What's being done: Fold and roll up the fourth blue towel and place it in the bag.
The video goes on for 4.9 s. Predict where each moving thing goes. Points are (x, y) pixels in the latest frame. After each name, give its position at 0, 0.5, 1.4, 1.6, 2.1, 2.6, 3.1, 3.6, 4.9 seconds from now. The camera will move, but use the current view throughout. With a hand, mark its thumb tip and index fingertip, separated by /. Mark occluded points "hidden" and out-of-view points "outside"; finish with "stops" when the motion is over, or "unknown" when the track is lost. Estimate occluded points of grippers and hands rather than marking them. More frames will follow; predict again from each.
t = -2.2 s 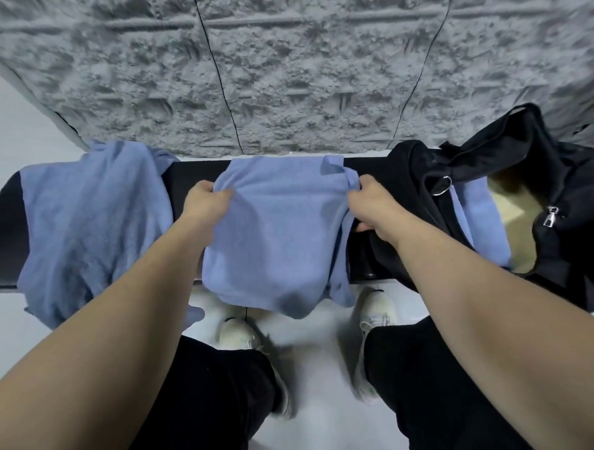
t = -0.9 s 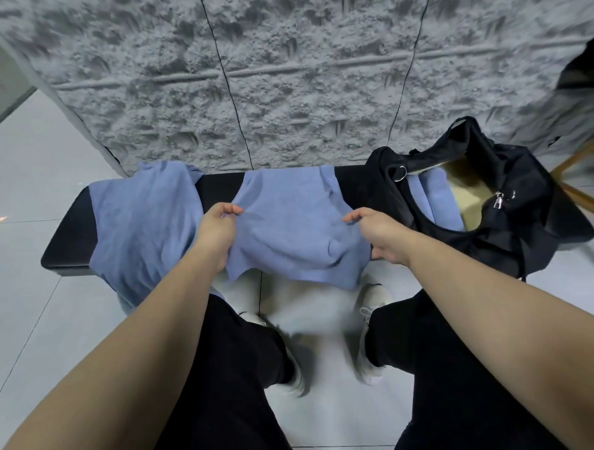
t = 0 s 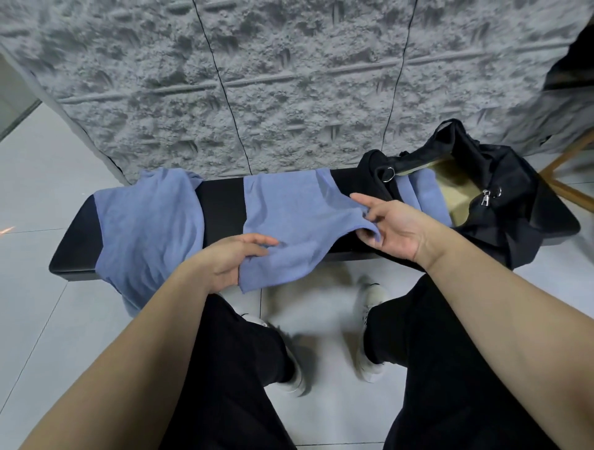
left hand: (269, 254)/(279, 247) (269, 227)/(255, 224) (247, 247)/(242, 248) (270, 247)/(257, 248) (264, 259)/(253, 261) (249, 262)/(258, 256) (292, 280)/(274, 272) (252, 263)/(261, 258) (271, 229)/(265, 239)
right hand: (363, 223)/(346, 199) (336, 261)/(341, 219) (365, 242)/(351, 237) (342, 263)/(331, 227) (371, 252)/(351, 248) (358, 262)/(357, 264) (347, 263)/(345, 257) (365, 263)/(354, 262) (348, 220)/(352, 227)

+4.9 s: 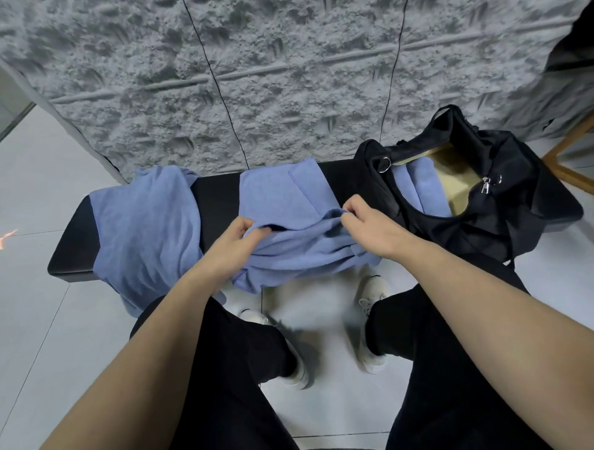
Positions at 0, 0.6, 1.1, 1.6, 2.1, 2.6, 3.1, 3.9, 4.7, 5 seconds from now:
blue towel: (297, 227) (290, 213) (289, 210) (290, 209) (292, 213) (293, 215) (291, 211) (298, 219) (297, 212) (295, 214)
left hand: (265, 225)/(260, 235) (233, 187)/(230, 195) (234, 164)/(232, 165) (233, 174)/(229, 177) (241, 169)/(241, 175) (244, 175)/(248, 179) (251, 167)/(265, 159) (286, 174)/(293, 178) (287, 160)/(284, 163) (287, 156)/(289, 161)
right hand: (343, 212)/(348, 220) (326, 179)/(333, 189) (324, 156)/(330, 160) (312, 176)/(315, 181) (310, 160)/(313, 167) (305, 164)/(311, 168) (284, 186)/(285, 194) (293, 188)/(289, 194) (289, 168)/(281, 164) (288, 163)/(279, 163)

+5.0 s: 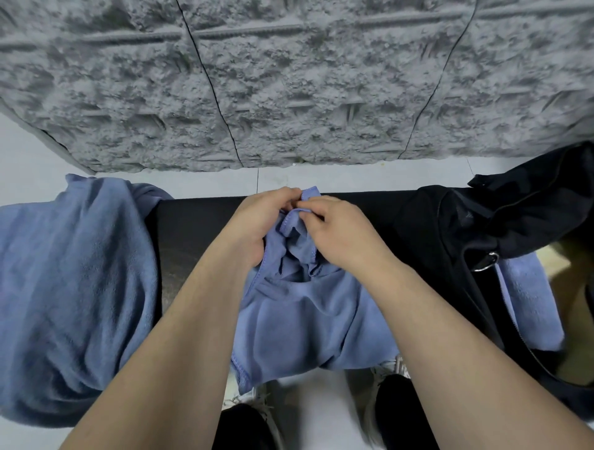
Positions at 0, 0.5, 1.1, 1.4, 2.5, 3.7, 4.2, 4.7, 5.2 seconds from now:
blue towel: (308, 295) (304, 295) (306, 296) (306, 296) (270, 299) (248, 309) (218, 114) (258, 326) (263, 342)
left hand: (300, 195)/(303, 201) (305, 203)/(316, 201) (309, 194)/(307, 204) (316, 196)/(316, 203) (157, 227)/(144, 206) (37, 163)/outside outside (132, 357)/(119, 373) (153, 368)/(138, 380)
right hand: (302, 210)/(287, 203) (311, 211)/(294, 210) (296, 224)/(305, 220) (309, 201)/(318, 191) (395, 211)/(387, 214) (423, 150)/(425, 163) outside (393, 321)/(389, 326) (395, 344)/(388, 346)

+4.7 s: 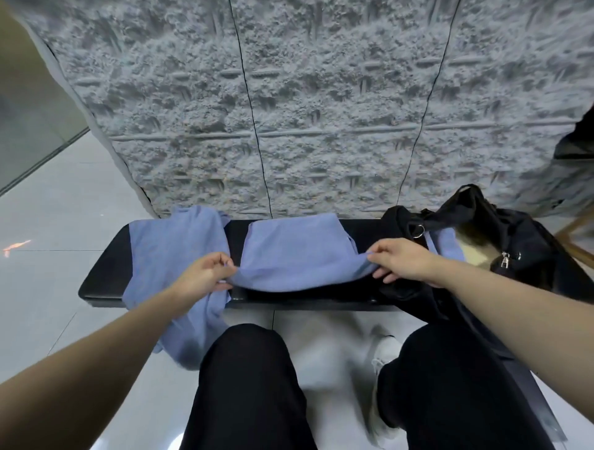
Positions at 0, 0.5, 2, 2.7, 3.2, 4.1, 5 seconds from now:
left hand: (234, 270)/(231, 272) (243, 276)/(236, 281) (326, 230)/(327, 230) (325, 227)/(327, 230) (324, 228)/(328, 223) (320, 230)/(326, 227) (256, 226)/(258, 230)
right hand: (366, 255)/(365, 260) (368, 269)/(366, 275) (335, 239)/(336, 237) (329, 231)/(335, 224) (347, 217)/(353, 207) (346, 215)/(343, 209) (279, 233)/(274, 220)

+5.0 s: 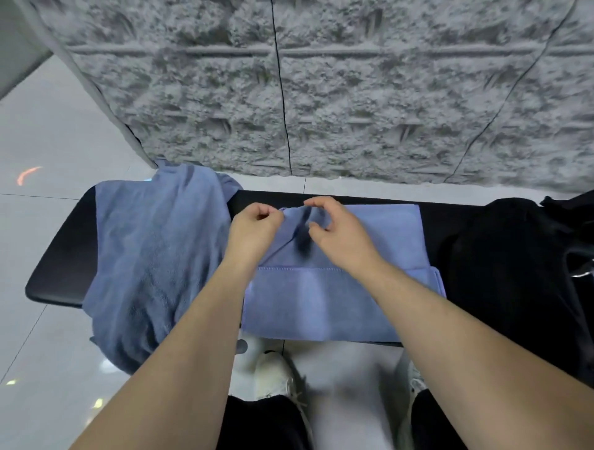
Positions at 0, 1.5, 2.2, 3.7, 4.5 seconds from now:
blue towel: (334, 272) (332, 269) (336, 270) (335, 244) (338, 245)
left hand: (276, 211)/(278, 218) (259, 198)/(249, 196) (296, 267)/(288, 252) (266, 209)/(264, 206) (327, 289)/(314, 249)
right hand: (311, 225)/(304, 203) (323, 236)/(313, 219) (352, 269)/(350, 247) (404, 203)/(388, 199) (373, 225)/(371, 202)

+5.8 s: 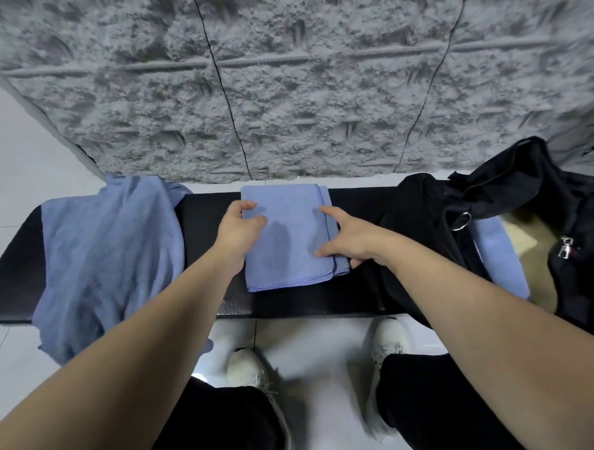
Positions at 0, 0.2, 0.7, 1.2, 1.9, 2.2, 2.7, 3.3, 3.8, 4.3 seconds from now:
blue towel: (292, 236) (291, 236) (295, 246) (294, 246) (298, 248) (298, 247) (297, 243) (298, 243) (309, 249) (307, 247)
left hand: (262, 215)/(256, 204) (270, 253)/(268, 219) (269, 282)/(269, 268) (285, 328)/(294, 294) (272, 301)/(289, 297) (267, 297)/(286, 299) (265, 290)/(281, 288) (264, 290)/(279, 287) (286, 305)/(289, 298) (287, 295)/(291, 292)
right hand: (319, 252)/(318, 207) (327, 265)/(318, 222) (339, 282)/(330, 271) (320, 311)/(313, 288) (332, 303)/(327, 302) (330, 296)/(319, 291) (332, 289)/(314, 288) (333, 294)/(319, 289) (343, 305)/(339, 311) (347, 286)/(333, 281)

